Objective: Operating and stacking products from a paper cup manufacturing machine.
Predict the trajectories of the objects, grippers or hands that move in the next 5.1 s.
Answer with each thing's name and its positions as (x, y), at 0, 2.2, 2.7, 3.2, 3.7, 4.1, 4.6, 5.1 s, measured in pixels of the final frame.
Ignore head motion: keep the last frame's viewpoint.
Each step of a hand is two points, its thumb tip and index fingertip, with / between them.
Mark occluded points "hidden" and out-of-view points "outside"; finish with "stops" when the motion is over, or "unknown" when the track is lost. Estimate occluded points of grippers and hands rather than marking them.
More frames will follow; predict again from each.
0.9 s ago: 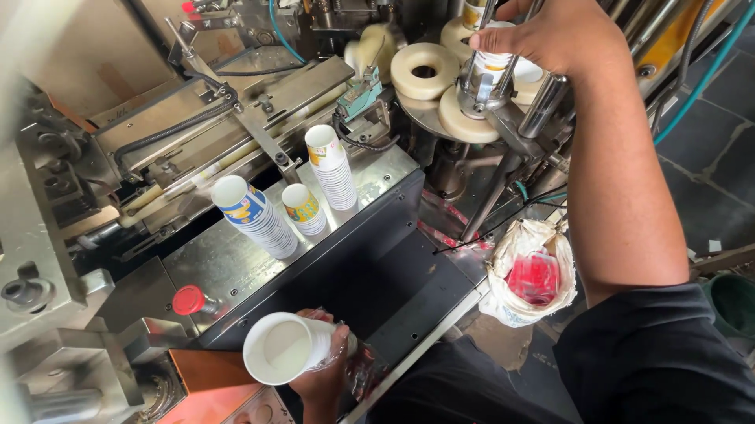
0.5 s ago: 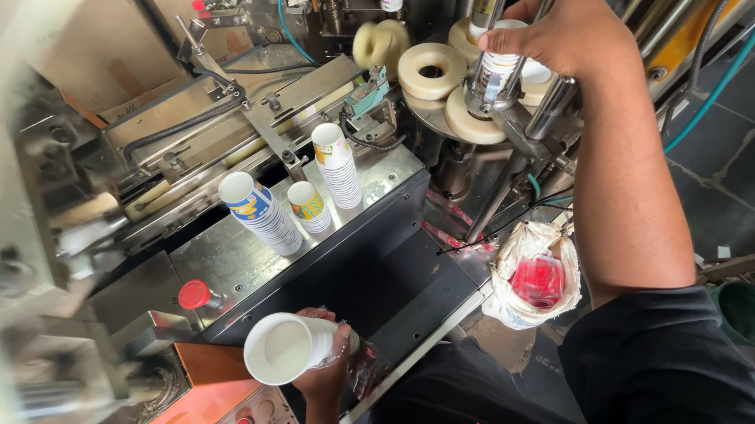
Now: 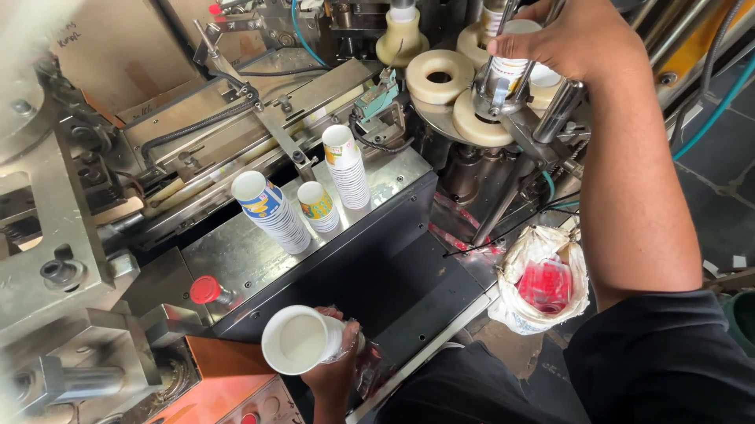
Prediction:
long stack of white paper cups in a clear plastic sleeve: (309, 339) hidden hidden hidden (309, 295) (311, 301) (338, 306) (298, 318)
stack of printed white paper cups: (510, 64) (518, 41) (519, 38) (520, 41) (516, 45) (519, 39) stops
right hand: (495, 50)/(523, 27) (495, 40)/outside (497, 41)/outside (496, 47)/outside (493, 50)/outside stops

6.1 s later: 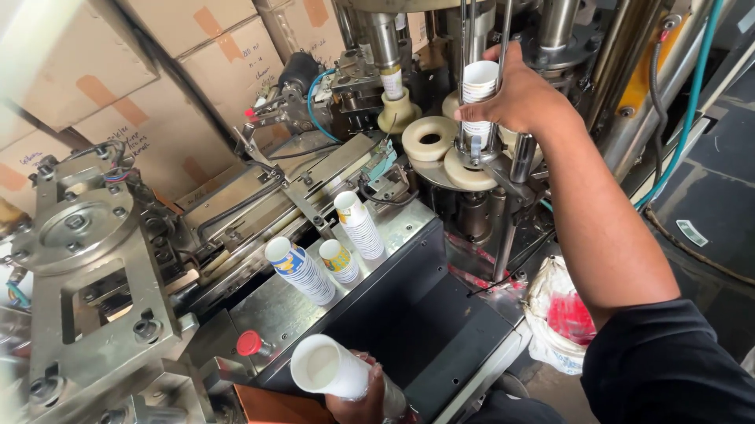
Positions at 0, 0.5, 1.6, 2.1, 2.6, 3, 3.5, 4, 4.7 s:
long stack of white paper cups in a clear plastic sleeve: (339, 373) (354, 372) (353, 375) (355, 366) (368, 364) (353, 389) (382, 365) (370, 370) (372, 387)
stack of printed white paper cups: (478, 101) (479, 99) (475, 93) (457, 144) (432, 217) (402, 303) (414, 275) (430, 349) (400, 325)
left hand: (379, 366)/(355, 350) (387, 369)/(367, 357) (384, 370)/(368, 361) (387, 365)/(369, 356) (386, 373)/(353, 357) (388, 374)/(370, 362) (395, 380)/(362, 361) (394, 376)/(360, 361) (397, 386)/(365, 367)
right hand: (459, 120)/(494, 59) (458, 119)/(495, 57) (458, 123)/(500, 58) (480, 38)/(497, 33) unknown

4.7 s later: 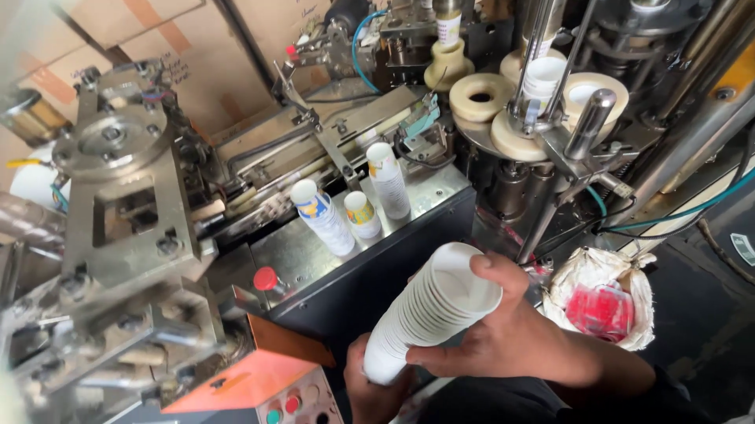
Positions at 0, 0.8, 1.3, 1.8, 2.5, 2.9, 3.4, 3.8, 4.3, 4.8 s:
long stack of white paper cups in a clear plastic sleeve: (387, 356) (419, 391) (446, 326) (438, 365) (445, 377) (448, 390) (484, 366) (501, 384) (471, 394) (469, 401)
stack of printed white paper cups: (439, 302) outside hidden hidden hidden hidden hidden hidden hidden hidden
left hand: (412, 360)/(383, 336) outside/(395, 397) (484, 408)/(425, 373) (480, 423)/(393, 380) (435, 396)/(439, 406) (428, 397)/(433, 398) (489, 420)/(495, 400) (497, 411)/(492, 394) (475, 423)/(478, 420) (446, 347)/(447, 350)
right hand: (414, 355)/(480, 264) outside/(416, 415) (453, 371)/(441, 362) (442, 400)/(432, 400) (437, 380)/(441, 387) (446, 401)/(443, 413) (496, 374)/(490, 371) (495, 375)/(503, 364) (475, 416)/(475, 397) (480, 364)/(482, 364)

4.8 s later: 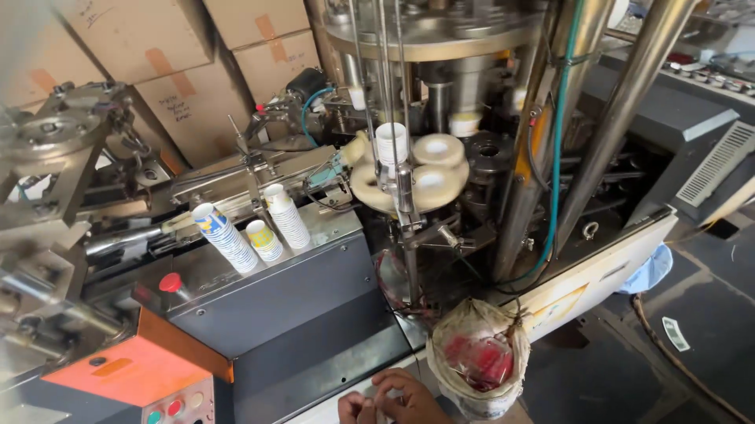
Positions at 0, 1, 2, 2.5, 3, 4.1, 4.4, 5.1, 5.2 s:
left hand: (365, 395)/(367, 398) outside outside outside outside unknown
right hand: (376, 401)/(379, 402) (401, 405)/(396, 406) (398, 382)/(398, 384) outside outside outside outside outside outside

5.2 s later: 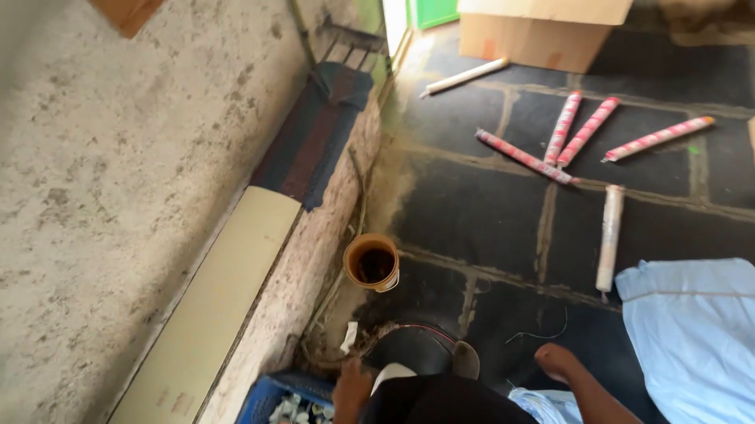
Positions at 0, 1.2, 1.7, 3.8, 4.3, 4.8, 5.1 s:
left hand: (369, 370)/(357, 357) (330, 193)/(295, 182) (329, 200)/(292, 191) unknown
right hand: (536, 357)/(537, 364) (476, 290)/(479, 288) (518, 338)/(520, 341) (431, 414)/(428, 415) unknown

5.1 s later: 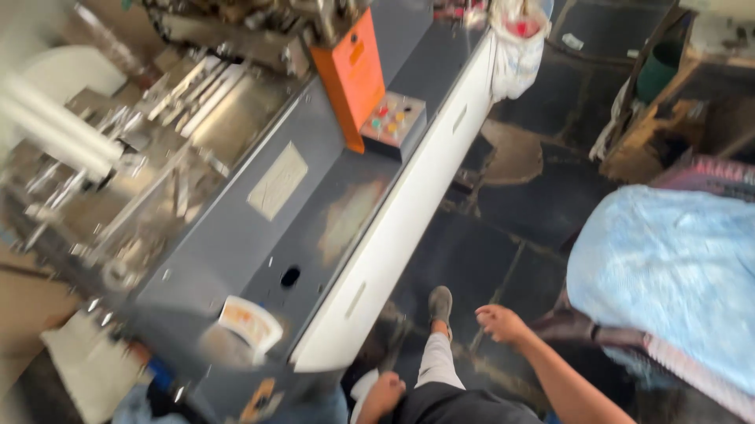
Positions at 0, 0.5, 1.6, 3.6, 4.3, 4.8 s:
short stack of printed white paper cups: hidden hidden outside hidden hidden (419, 8)
left hand: (408, 380)/(401, 375) (453, 155)/(448, 148) (398, 70)/(377, 78) (404, 62)/(402, 62) (399, 63)/(395, 64) (430, 42)/(401, 32)
right hand: (480, 316)/(474, 313) (518, 185)/(518, 187) unknown

